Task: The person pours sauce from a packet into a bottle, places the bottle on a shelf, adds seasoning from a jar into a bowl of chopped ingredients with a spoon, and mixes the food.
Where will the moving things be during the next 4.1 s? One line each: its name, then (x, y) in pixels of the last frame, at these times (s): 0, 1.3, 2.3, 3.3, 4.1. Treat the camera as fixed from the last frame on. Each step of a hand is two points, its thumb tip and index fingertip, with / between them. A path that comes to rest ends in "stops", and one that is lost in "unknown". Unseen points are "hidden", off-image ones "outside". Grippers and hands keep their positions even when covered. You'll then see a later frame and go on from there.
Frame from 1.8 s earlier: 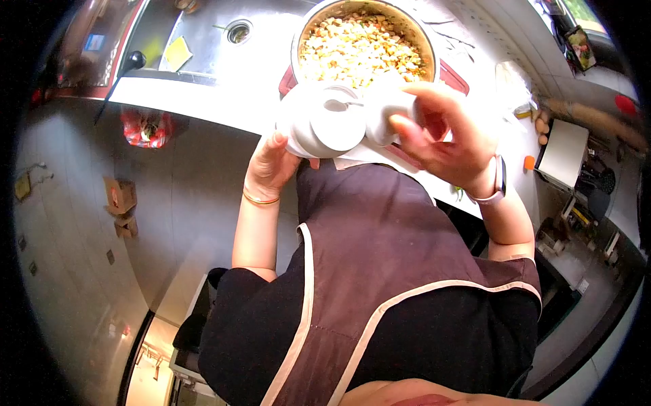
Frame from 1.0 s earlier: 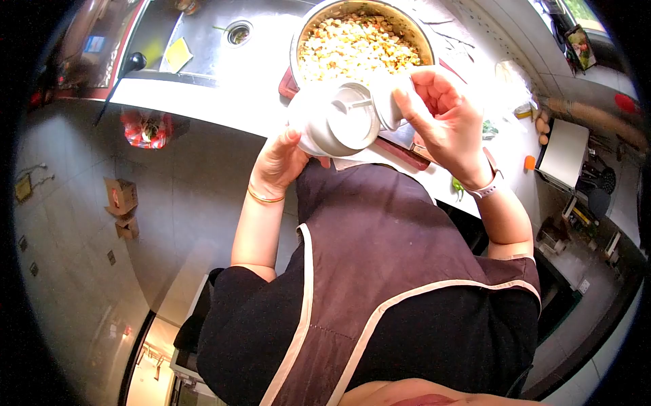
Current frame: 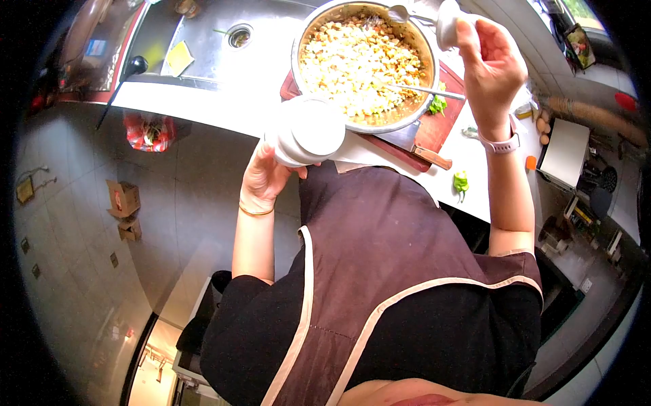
white seasoning jar: (305, 131) (552, 223) (618, 255) hidden hidden
white jar lid with attached spoon: (446, 24) (567, 239) hidden hidden hidden
metal mixing spoon: (427, 90) (427, 90) (427, 90) (427, 90) (406, 94)
left hand: (269, 144)/(303, 119) (553, 227)/(541, 183) (567, 230)/(568, 207) (484, 189)/(475, 200) (340, 165)/(335, 156)
right hand: (459, 23)/(464, 18) (563, 241)/(573, 233) (621, 254)/(625, 264) (619, 242)/(626, 242) (429, 112)/(432, 113)

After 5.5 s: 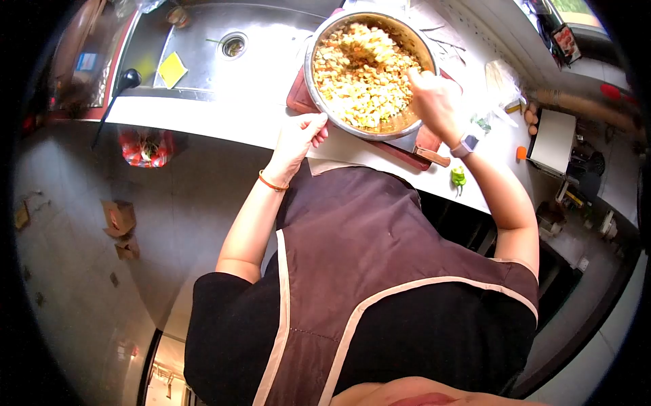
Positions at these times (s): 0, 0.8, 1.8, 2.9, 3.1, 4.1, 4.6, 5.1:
metal mixing spoon: (397, 62) (367, 93) (395, 89) (404, 87) (410, 98) (409, 83) (380, 100) (359, 69)
right hand: (419, 88)/(413, 78) (390, 111)/(383, 99) (414, 112)/(406, 98) (413, 110)/(412, 110) (426, 126)/(427, 129) (427, 86)/(429, 93) (402, 115)/(395, 104) (391, 82)/(371, 68)

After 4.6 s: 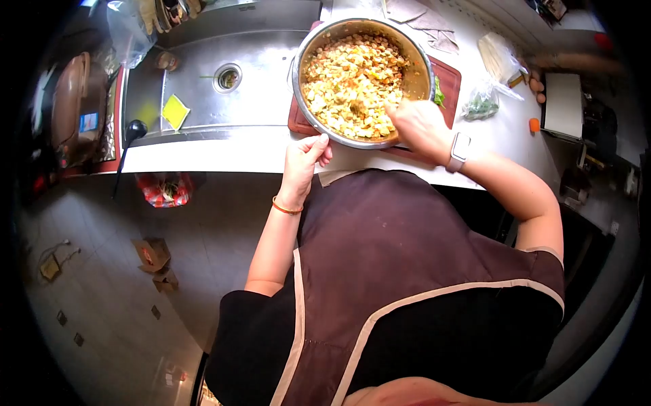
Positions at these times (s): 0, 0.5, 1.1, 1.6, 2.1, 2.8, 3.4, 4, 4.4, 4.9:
metal mixing spoon: (374, 109) (345, 83) (379, 95) (376, 75) (386, 78) (383, 84) (405, 92) (397, 121) (395, 77) (366, 99)
right hand: (399, 118)/(391, 108) (380, 87)/(358, 77) (406, 116)/(388, 97) (401, 86)/(400, 86) (405, 87)/(397, 83) (407, 103)/(406, 100) (435, 104)/(436, 106) (411, 118)/(409, 125) (419, 86)/(414, 83) (405, 104)/(384, 96)

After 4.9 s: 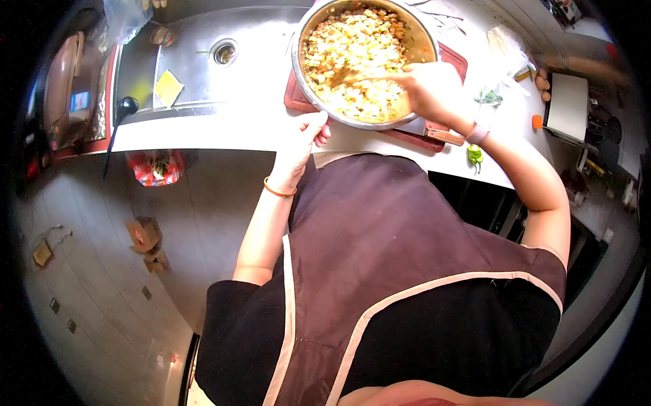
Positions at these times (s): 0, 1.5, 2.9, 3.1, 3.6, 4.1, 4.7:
metal mixing spoon: (368, 78) (391, 19) (395, 73) (388, 104) (425, 40) (387, 100) (422, 54)
left hand: (323, 116)/(328, 130) (325, 117)/(329, 117) (327, 115)/(332, 126) (327, 115)/(332, 126) (329, 115)/(332, 128) stops
right hand: (410, 86)/(388, 76) (419, 26)/(411, 19) (421, 94)/(420, 90) (424, 129)/(424, 127) (451, 63)/(451, 66) (419, 125)/(421, 126) (445, 74)/(448, 78)

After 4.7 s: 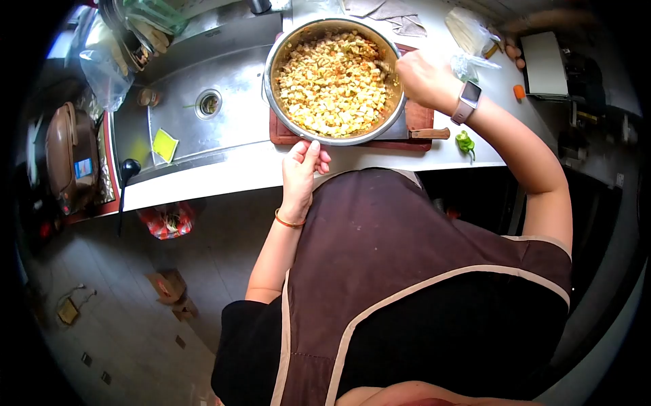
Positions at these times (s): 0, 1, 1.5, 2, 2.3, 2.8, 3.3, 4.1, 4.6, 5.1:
metal mixing spoon: (380, 63) (367, 120) (334, 51) (377, 111) (367, 73) (367, 90) (354, 92) (307, 73) (346, 126) (307, 87)
right hand: (407, 75)/(411, 78) (407, 127)/(401, 120) (371, 63)/(372, 64) (417, 111)/(408, 101) (400, 84)/(400, 84) (399, 94)/(397, 93) (382, 109)/(383, 107) (344, 75)/(324, 70) (387, 135)/(375, 126) (350, 88)/(329, 81)

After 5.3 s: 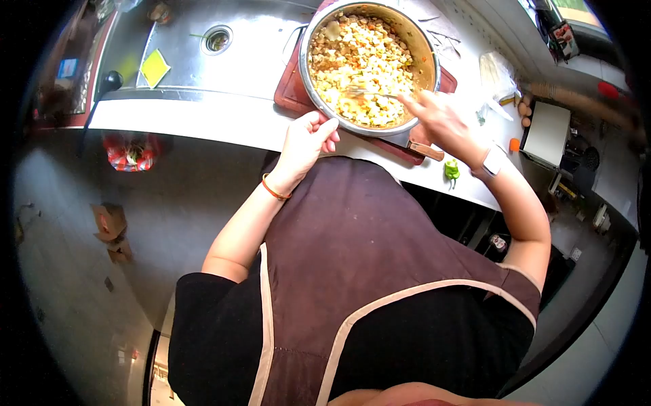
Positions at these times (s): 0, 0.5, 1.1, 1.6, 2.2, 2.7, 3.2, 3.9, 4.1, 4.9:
metal mixing spoon: (374, 93) (392, 97) (405, 107) (396, 50) (391, 76) (393, 80) (424, 87) (398, 104) (394, 106) (410, 77)
left hand: (335, 120)/(335, 130) (335, 122)/(335, 130) (335, 122)/(335, 130) (338, 120)/(338, 130) (338, 122)/(336, 129) (338, 121)/(337, 129) (325, 125)/(326, 111) (324, 111)/(332, 99) (313, 101)/(323, 105) (319, 103)/(329, 114)
right hand: (421, 113)/(404, 95) (423, 127)/(408, 103) (447, 128)/(432, 111) (415, 62)/(407, 62) (416, 105)/(402, 88) (417, 104)/(413, 102) (441, 96)/(443, 99) (430, 137)/(429, 135) (412, 134)/(413, 134) (429, 83)/(423, 86)

